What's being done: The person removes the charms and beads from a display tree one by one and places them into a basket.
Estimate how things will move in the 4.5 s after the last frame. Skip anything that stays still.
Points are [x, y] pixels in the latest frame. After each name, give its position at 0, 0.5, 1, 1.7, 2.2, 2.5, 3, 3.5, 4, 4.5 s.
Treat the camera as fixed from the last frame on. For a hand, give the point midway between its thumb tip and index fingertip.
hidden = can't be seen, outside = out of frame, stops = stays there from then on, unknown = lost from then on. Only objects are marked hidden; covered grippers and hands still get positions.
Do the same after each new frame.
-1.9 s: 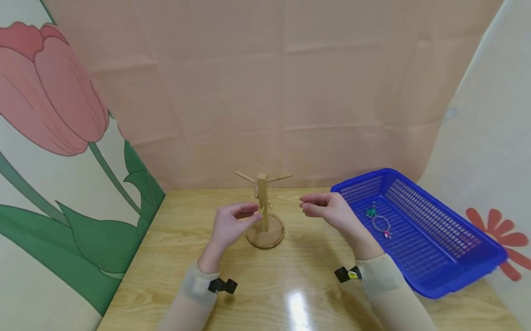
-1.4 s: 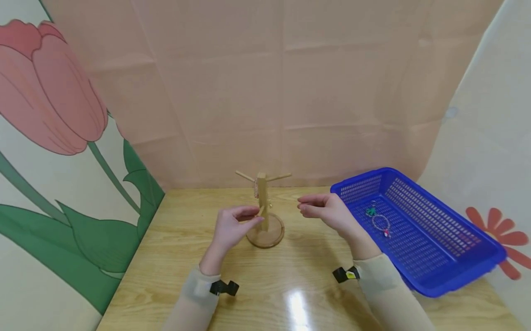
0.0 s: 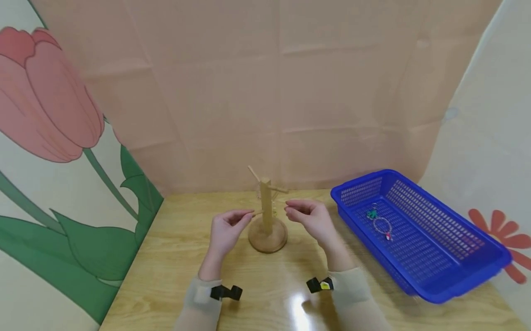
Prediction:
yellow bead bracelet: [274, 211] [274, 211] [274, 211] [271, 209] [270, 207] [271, 206] [271, 204] [275, 203] [278, 203] [281, 201]
right hand: [297, 207] [292, 204] [286, 208] [282, 210] [282, 209] [283, 209] [284, 208] [289, 206] [292, 205] [294, 202]

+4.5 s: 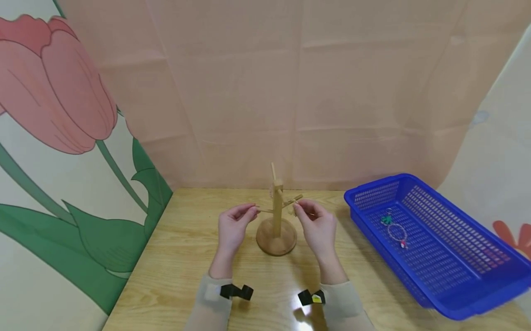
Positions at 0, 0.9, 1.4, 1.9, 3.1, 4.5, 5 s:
yellow bead bracelet: [295, 205] [302, 204] [307, 204] [309, 204] [311, 205] [349, 186] [378, 194]
right hand: [306, 205] [314, 201] [320, 201] [323, 200] [326, 200] [364, 180] [393, 185]

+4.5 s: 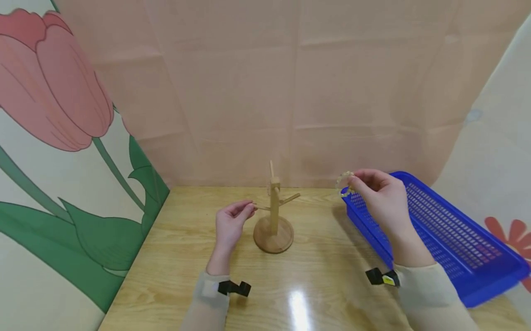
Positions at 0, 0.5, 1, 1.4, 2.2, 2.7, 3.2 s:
yellow bead bracelet: [346, 184] [374, 191] [397, 195] [405, 197] [411, 213] [412, 224] [412, 231]
right hand: [361, 177] [389, 183] [412, 188] [420, 190] [426, 205] [428, 218] [427, 224]

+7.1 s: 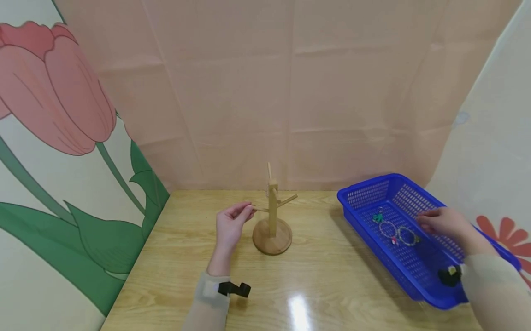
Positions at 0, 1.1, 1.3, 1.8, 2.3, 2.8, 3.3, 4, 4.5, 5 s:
left hand: [261, 206] [262, 204] [261, 204] [262, 202] [263, 201] [263, 198] [261, 197] [253, 192] [264, 196] [269, 203]
right hand: [430, 218] [403, 208] [395, 205] [359, 209] [341, 213] [337, 214] [337, 215] [331, 206] [319, 199] [315, 198]

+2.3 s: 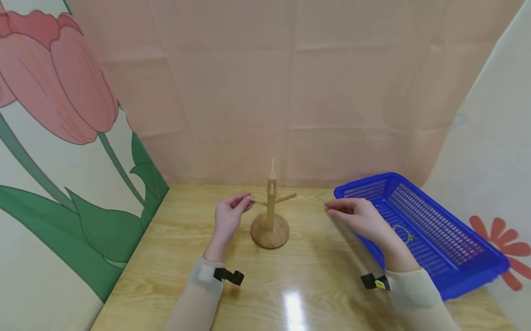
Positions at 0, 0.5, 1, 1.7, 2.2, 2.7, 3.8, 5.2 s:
left hand: [260, 196] [261, 193] [259, 192] [251, 187] [261, 190] [266, 197] [267, 192] [262, 186]
right hand: [336, 209] [332, 210] [332, 211] [327, 202] [316, 195] [311, 193] [303, 191] [287, 189]

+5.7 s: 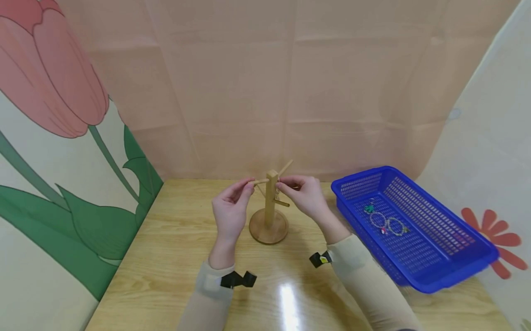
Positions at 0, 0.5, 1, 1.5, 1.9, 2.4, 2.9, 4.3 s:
pale pink bead bracelet: [278, 187] [277, 186] [277, 186] [281, 182] [285, 176] [291, 170] [301, 168] [325, 174]
right hand: [287, 184] [287, 184] [287, 183] [291, 180] [298, 175] [304, 167] [311, 164] [336, 165]

